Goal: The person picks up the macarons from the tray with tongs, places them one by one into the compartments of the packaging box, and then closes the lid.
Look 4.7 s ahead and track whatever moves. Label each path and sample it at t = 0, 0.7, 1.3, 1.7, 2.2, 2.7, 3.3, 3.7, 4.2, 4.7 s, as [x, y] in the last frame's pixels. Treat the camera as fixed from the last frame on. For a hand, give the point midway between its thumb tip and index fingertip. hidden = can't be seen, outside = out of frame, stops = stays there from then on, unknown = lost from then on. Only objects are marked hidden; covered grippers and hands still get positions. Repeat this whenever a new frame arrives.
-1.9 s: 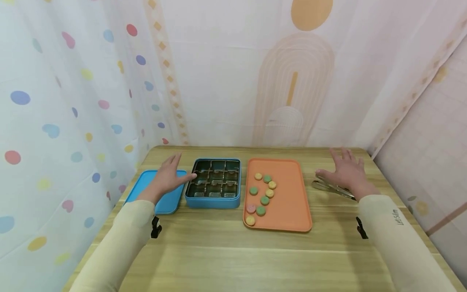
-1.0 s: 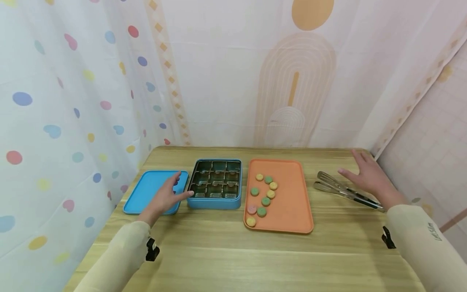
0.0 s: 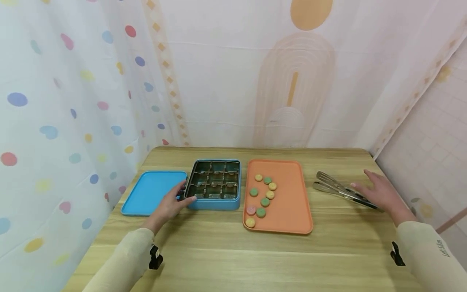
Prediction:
metal tongs: [346, 192] [346, 192] [347, 192] [347, 191] [346, 191] [343, 185] [333, 179] [325, 178] [316, 178] [311, 180]
right hand: [346, 176] [347, 188] [348, 195] [348, 198] [348, 197] [344, 194] [333, 189] [325, 185] [317, 185] [313, 187]

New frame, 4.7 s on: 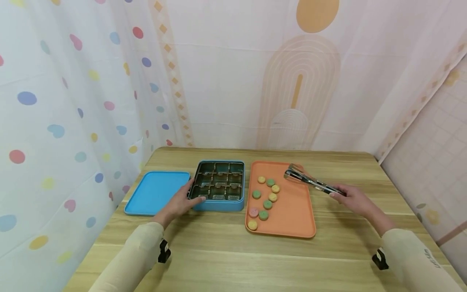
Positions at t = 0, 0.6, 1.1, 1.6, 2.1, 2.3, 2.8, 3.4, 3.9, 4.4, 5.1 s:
metal tongs: [314, 183] [312, 184] [309, 183] [309, 187] [308, 194] [307, 193] [305, 192] [303, 191] [305, 191] [306, 189] [289, 184]
yellow macaron: [275, 188] [275, 188] [275, 188] [275, 188] [275, 188] [275, 188] [275, 188] [276, 188] [279, 187] [281, 184] [264, 179]
right hand: [317, 190] [313, 191] [311, 190] [311, 194] [310, 197] [310, 196] [307, 195] [306, 195] [308, 195] [308, 194] [292, 189]

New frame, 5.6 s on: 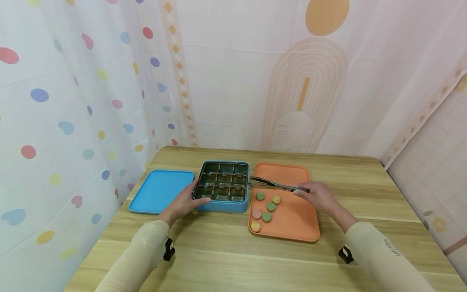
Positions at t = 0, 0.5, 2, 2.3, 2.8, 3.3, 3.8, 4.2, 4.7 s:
metal tongs: [279, 186] [267, 190] [267, 192] [278, 197] [285, 210] [287, 217] [287, 220] [285, 217] [285, 216]
yellow macaron: [253, 181] [240, 187] [239, 199] stops
right hand: [282, 190] [269, 194] [270, 197] [279, 200] [289, 209] [291, 216] [291, 219] [289, 217] [289, 215]

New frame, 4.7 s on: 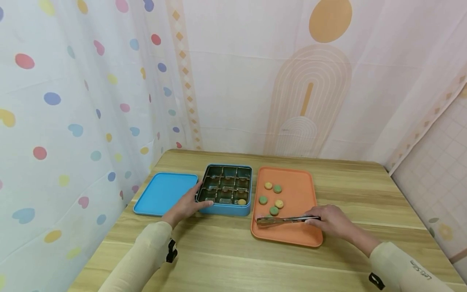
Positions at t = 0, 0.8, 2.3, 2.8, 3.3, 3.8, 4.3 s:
metal tongs: [288, 220] [281, 201] [249, 196] [250, 195] [250, 195] [258, 196] [275, 194]
yellow macaron: [261, 222] [254, 200] [225, 195] [224, 201] stops
right hand: [292, 219] [285, 204] [253, 200] [254, 200] [254, 200] [260, 200] [276, 201]

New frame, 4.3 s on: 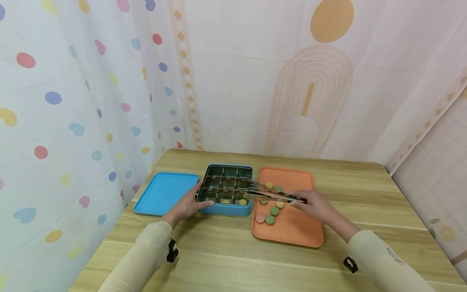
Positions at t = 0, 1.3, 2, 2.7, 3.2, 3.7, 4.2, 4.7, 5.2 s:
metal tongs: [276, 194] [301, 212] [303, 220] [301, 220] [300, 219] [301, 217] [302, 215] [297, 206] [285, 196]
green macaron: [270, 220] [270, 220] [270, 220] [270, 220] [271, 218] [273, 214] [275, 212] [270, 201] [259, 191]
right hand: [277, 201] [303, 214] [306, 222] [304, 221] [304, 221] [305, 219] [306, 217] [301, 209] [289, 200]

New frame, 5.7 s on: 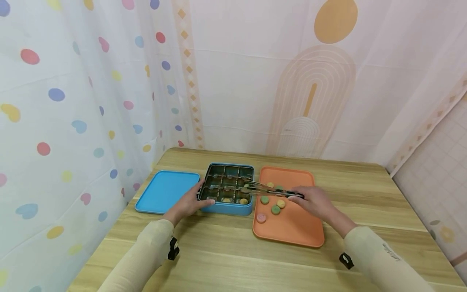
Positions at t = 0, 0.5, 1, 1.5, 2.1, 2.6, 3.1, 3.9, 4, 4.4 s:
metal tongs: [273, 191] [257, 188] [239, 187] [234, 190] [240, 185] [256, 183] [272, 187] [290, 203] [290, 204] [291, 210]
green macaron: [247, 187] [232, 185] [215, 185] [211, 190] [210, 198] stops
right hand: [276, 196] [261, 193] [244, 192] [239, 193] [244, 189] [259, 192] [273, 193] [292, 209] [293, 210] [295, 214]

